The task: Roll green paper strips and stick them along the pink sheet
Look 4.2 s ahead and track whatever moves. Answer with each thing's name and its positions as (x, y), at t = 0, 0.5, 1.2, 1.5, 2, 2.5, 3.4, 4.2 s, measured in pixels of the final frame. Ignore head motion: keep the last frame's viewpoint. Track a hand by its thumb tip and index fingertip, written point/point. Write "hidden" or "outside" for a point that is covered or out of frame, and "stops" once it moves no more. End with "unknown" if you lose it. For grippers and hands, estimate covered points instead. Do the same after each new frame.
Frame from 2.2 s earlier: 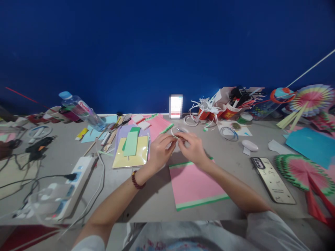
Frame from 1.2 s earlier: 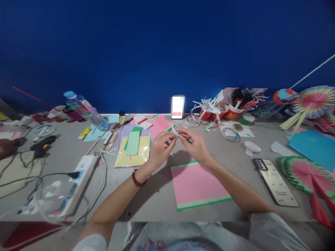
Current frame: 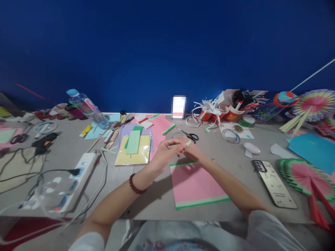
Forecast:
short light green paper strip: (188, 143) (183, 143) (189, 143) (194, 153) (201, 161) (202, 163) (199, 163) (203, 163)
left hand: (186, 145)/(184, 148) (184, 143)/(182, 144) (185, 145)/(187, 144) (192, 156)/(194, 156) (196, 167)/(199, 167) (200, 168)/(200, 161) (195, 165)/(199, 164) (190, 162)/(193, 162)
right hand: (177, 147)/(177, 151) (183, 143)/(184, 143) (192, 140)/(191, 142) (195, 153)/(194, 151) (203, 158)/(203, 159) (207, 161)/(204, 162) (201, 165)/(199, 163) (209, 157)/(210, 159)

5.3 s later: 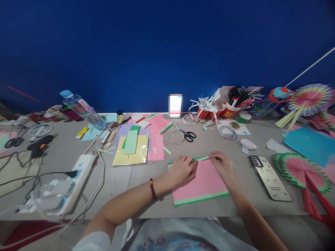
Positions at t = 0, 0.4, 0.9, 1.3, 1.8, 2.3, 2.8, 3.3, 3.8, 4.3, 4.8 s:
thin white tape roll: (176, 137) (176, 137) (176, 137) (176, 137) (176, 137) (176, 137) (176, 137) (176, 137) (176, 137) (175, 129) (174, 126)
short light green paper strip: (203, 158) (203, 159) (203, 159) (204, 158) (204, 159) (203, 159) (204, 159) (190, 154) (170, 146) (169, 127) (170, 130)
left hand: (194, 171)/(196, 164) (194, 171)/(195, 165) (195, 171)/(196, 164) (194, 171)/(196, 164) (195, 171)/(196, 164) (194, 171)/(195, 164) (194, 169)/(193, 166) (191, 156)/(189, 154) (173, 136)/(173, 137) (167, 131)/(167, 133) (172, 136)/(172, 137)
right hand: (211, 156)/(210, 159) (214, 156)/(211, 157) (210, 159)/(208, 157) (213, 159)/(212, 155) (214, 156)/(214, 159) (213, 157)/(214, 159) (213, 156)/(214, 159) (189, 150)/(193, 154) (181, 143)/(178, 142) (179, 133)/(177, 135) (177, 135)/(177, 136)

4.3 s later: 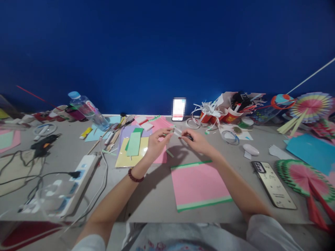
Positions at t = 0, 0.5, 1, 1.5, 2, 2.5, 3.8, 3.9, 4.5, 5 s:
thin white tape roll: (178, 132) (178, 129) (179, 132) (179, 133) (180, 133) (182, 129) (184, 128) (183, 129) (183, 131) (190, 124)
short light green paper strip: (173, 130) (175, 133) (176, 134) (172, 134) (173, 137) (174, 137) (177, 140) (177, 140) (177, 141) (179, 152)
left hand: (172, 134)/(172, 136) (176, 139)/(177, 140) (178, 141)/(178, 143) (172, 134)/(170, 135) (177, 139)/(175, 138) (177, 139)/(175, 140) (177, 144)/(176, 138) (177, 144)/(177, 137) (175, 143)/(177, 144) (187, 151)/(188, 152)
right hand: (183, 136)/(181, 138) (181, 138)/(181, 139) (184, 138)/(183, 137) (181, 137)/(182, 140) (181, 138)/(181, 140) (181, 139)/(178, 140) (184, 138)/(181, 141) (184, 139)/(181, 141) (183, 141)/(181, 143) (193, 128)/(191, 128)

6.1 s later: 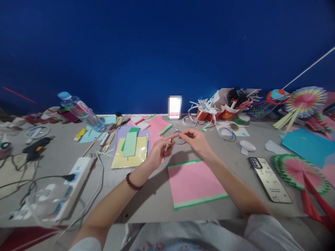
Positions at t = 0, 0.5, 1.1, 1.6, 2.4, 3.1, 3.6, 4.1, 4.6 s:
short light green paper strip: (170, 142) (162, 137) (173, 140) (175, 137) (175, 139) stops
left hand: (171, 141)/(179, 136) (163, 134)/(170, 128) (173, 138)/(166, 123) (175, 139)/(165, 130) (175, 141)/(167, 130) (175, 140)/(167, 128) (176, 141)/(168, 128) stops

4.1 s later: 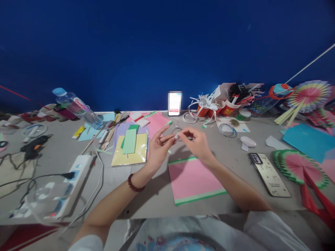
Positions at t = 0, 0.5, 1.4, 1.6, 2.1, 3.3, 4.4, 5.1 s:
left hand: (177, 138)/(169, 126) (177, 138)/(169, 126) (177, 140)/(167, 128) (177, 141)/(168, 129) (178, 140)/(170, 129) (178, 140)/(171, 131) (179, 139)/(176, 139) (178, 138)/(178, 140)

